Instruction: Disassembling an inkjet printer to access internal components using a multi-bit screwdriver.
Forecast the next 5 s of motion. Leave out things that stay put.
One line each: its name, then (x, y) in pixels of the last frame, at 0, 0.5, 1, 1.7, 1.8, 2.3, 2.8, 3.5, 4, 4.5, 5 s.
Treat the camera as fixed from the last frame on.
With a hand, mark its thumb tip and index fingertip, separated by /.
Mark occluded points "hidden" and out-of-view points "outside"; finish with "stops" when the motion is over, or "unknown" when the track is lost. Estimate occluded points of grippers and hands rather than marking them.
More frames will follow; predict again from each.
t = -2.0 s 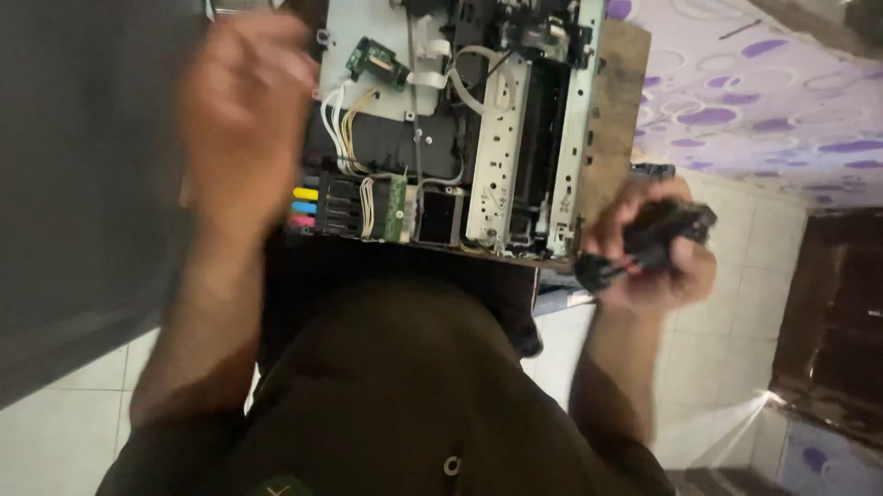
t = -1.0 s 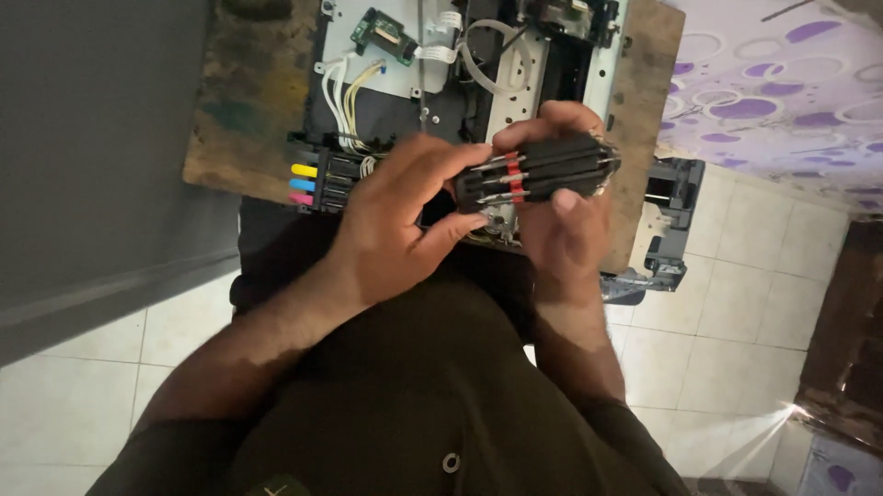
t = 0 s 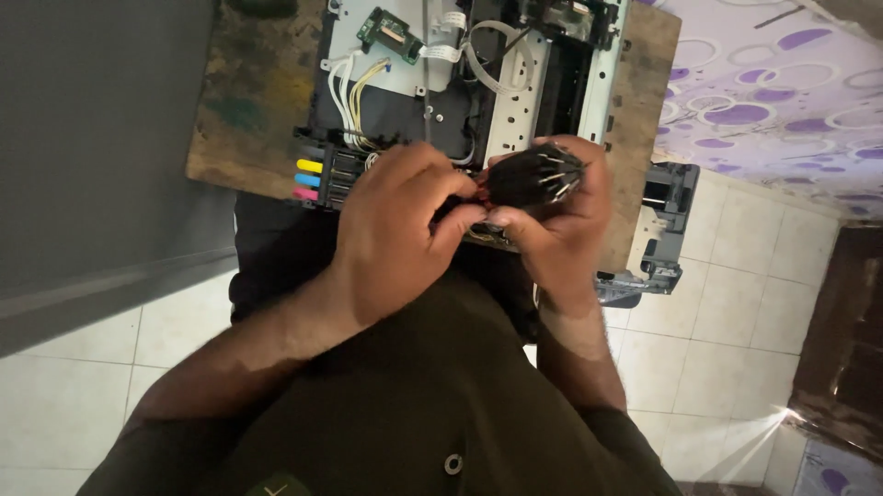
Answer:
black and red multi-bit screwdriver: (521, 179) (581, 172) (617, 188) (566, 196) (565, 200) (537, 190) (545, 184) (547, 232) (566, 268) (547, 307) (561, 282)
left hand: (473, 212)/(468, 193) (475, 204)/(474, 193) (483, 240)/(485, 241) (518, 254)/(509, 195) (518, 254)/(512, 201) (504, 233)/(500, 178) (504, 225)/(499, 187) (510, 238)/(492, 226) (498, 243)/(485, 250) (511, 274)/(494, 286) (427, 154)/(425, 158)
right hand: (487, 218)/(545, 146) (530, 197)/(576, 131) (585, 200)/(626, 147) (590, 219)/(573, 164) (597, 222)/(576, 162) (600, 175)/(541, 148) (605, 186)/(558, 149) (557, 265)/(545, 208) (550, 302)/(533, 246) (529, 343)/(499, 287) (559, 295)/(532, 273)

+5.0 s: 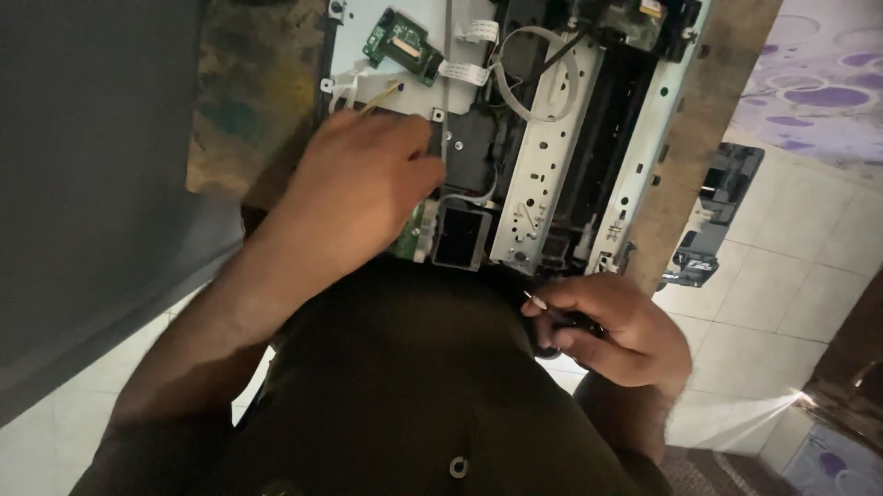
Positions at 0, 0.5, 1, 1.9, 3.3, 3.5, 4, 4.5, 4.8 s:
black and red multi-bit screwdriver: (563, 325) (568, 327) (575, 326) (624, 316) (618, 305) (618, 305) (665, 291) (687, 278) (699, 257)
left hand: (421, 179)/(419, 184) (422, 176)/(422, 176) (420, 171)/(428, 177) (422, 124)/(433, 113) (445, 125)/(439, 127) (450, 115)/(448, 119) (443, 154)/(450, 147) (496, 187)/(501, 189) (586, 283)/(612, 211)
right hand: (560, 339)/(533, 313) (560, 338)/(537, 315) (564, 332)/(540, 309) (637, 290)/(623, 250) (635, 278)/(613, 266) (638, 277)/(618, 265) (740, 238)/(713, 233) (713, 221)/(699, 182) (842, 203)/outside

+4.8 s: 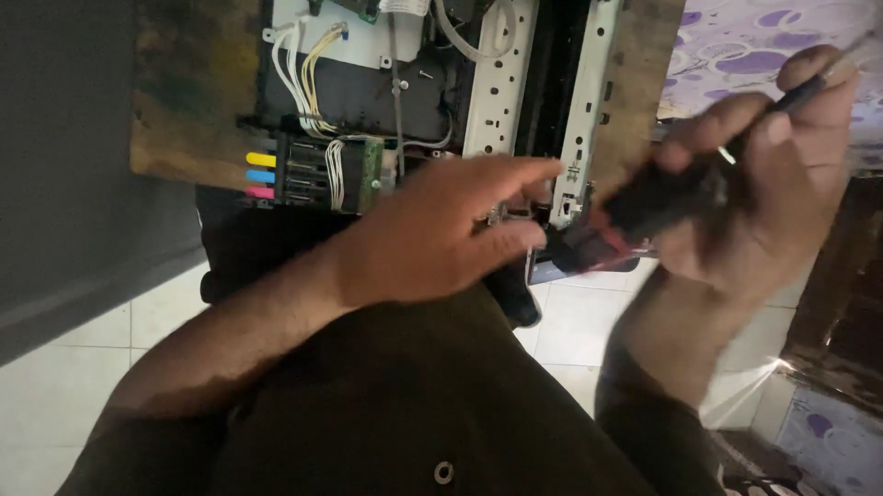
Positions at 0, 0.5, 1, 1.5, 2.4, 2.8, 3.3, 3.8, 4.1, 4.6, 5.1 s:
black and red multi-bit screwdriver: (648, 204) (623, 206) (747, 153) (656, 119) (644, 125) (631, 111) (630, 111) (629, 113) (627, 112) (633, 94) (625, 90)
left hand: (537, 233)/(560, 166) (566, 243)/(604, 235) (491, 171)/(512, 132) (460, 171)/(478, 141) (455, 151)/(483, 145) (456, 152)/(482, 137) (447, 162)/(454, 174) (473, 135)/(467, 145) (470, 123)/(465, 136) stops
right hand: (772, 132)/(806, 73) (799, 143)/(851, 72) (696, 163)/(706, 113) (576, 147)/(533, 140) (559, 150)/(515, 148) (546, 145)/(514, 137) (537, 149)/(512, 142) (535, 151)/(511, 144) (526, 150)/(502, 143) (530, 157)/(509, 143) (507, 146)/(500, 139)

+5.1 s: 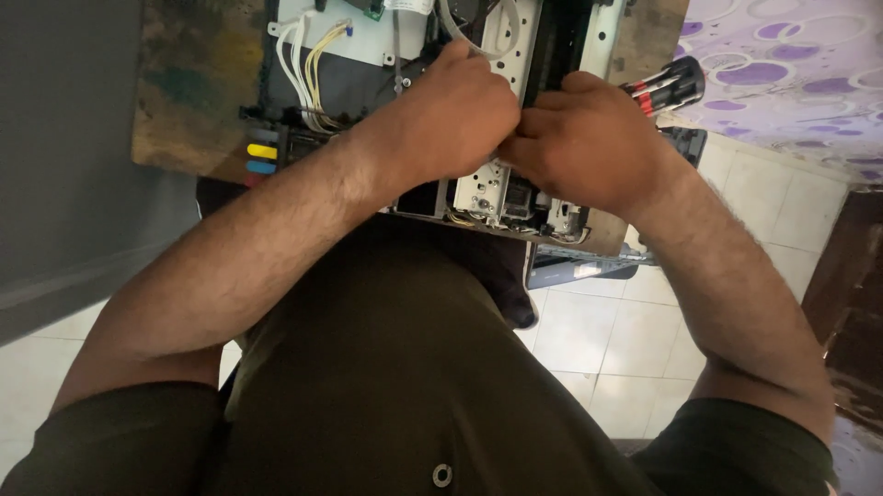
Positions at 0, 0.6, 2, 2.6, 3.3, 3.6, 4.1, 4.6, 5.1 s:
black and red multi-bit screwdriver: (632, 101) (636, 102) (635, 102) (636, 103) (635, 109) (630, 110) (623, 124) (640, 128) (665, 140)
left hand: (484, 125)/(479, 135) (487, 128)/(481, 129) (485, 125)/(483, 132) (486, 127)/(479, 138) (479, 128)/(476, 134) (480, 132)/(478, 133) (485, 136)/(481, 132) (485, 171)/(473, 151) (488, 154)/(479, 144)
right hand: (518, 149)/(511, 141) (506, 150)/(522, 146) (514, 150)/(526, 147) (513, 157)/(526, 152) (516, 158)/(530, 150) (510, 157)/(525, 154) (504, 161)/(517, 152) (523, 152)/(531, 142) (540, 153)/(557, 153)

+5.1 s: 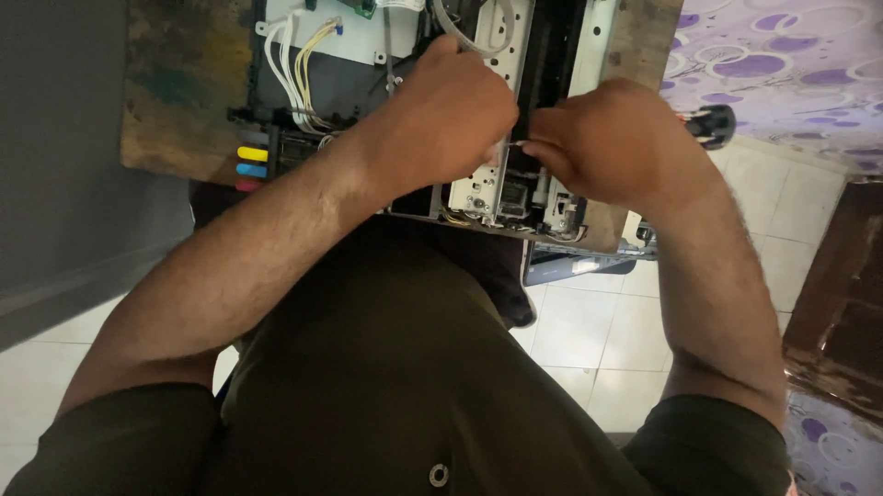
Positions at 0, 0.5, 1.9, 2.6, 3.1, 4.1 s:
black and red multi-bit screwdriver: (665, 131) (671, 167) (646, 230) (639, 227) (608, 203) (473, 177)
left hand: (485, 145)/(476, 135) (486, 162)/(478, 163) (360, 34)/(356, 61) (411, 80)/(395, 96) (509, 209)/(509, 175) (467, 149)/(506, 140)
right hand: (538, 144)/(555, 144) (607, 178)/(611, 174) (653, 219)/(649, 211) (647, 215)/(642, 209) (736, 104)/(704, 106) (472, 199)/(481, 172)

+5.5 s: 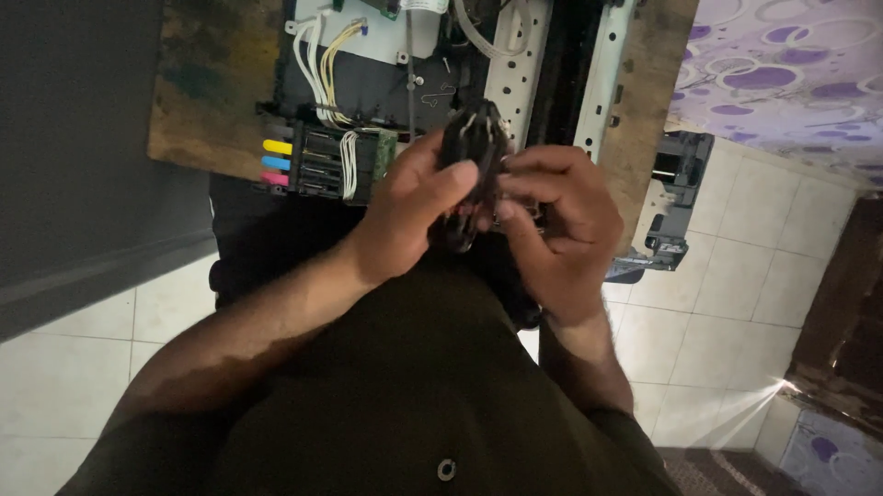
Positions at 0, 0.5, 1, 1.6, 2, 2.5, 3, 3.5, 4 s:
black and red multi-bit screwdriver: (466, 172) (450, 185) (463, 165) (461, 217) (532, 181) (773, 122) (655, 147) (638, 152) (626, 198)
left hand: (468, 176)/(503, 154) (434, 150)/(483, 188) (482, 189)/(489, 143) (449, 239)/(458, 186) (532, 130)/(548, 158) (534, 179)/(549, 59) (545, 190)/(557, 173) (547, 191)/(531, 182) (542, 193)/(538, 184)
right hand: (498, 205)/(506, 186) (494, 230)/(494, 215) (474, 219)/(485, 209) (568, 239)/(577, 261) (540, 296)/(552, 250) (663, 194)/(679, 109) (565, 175)/(630, 108) (556, 179)/(619, 115) (680, 221)/(690, 178)

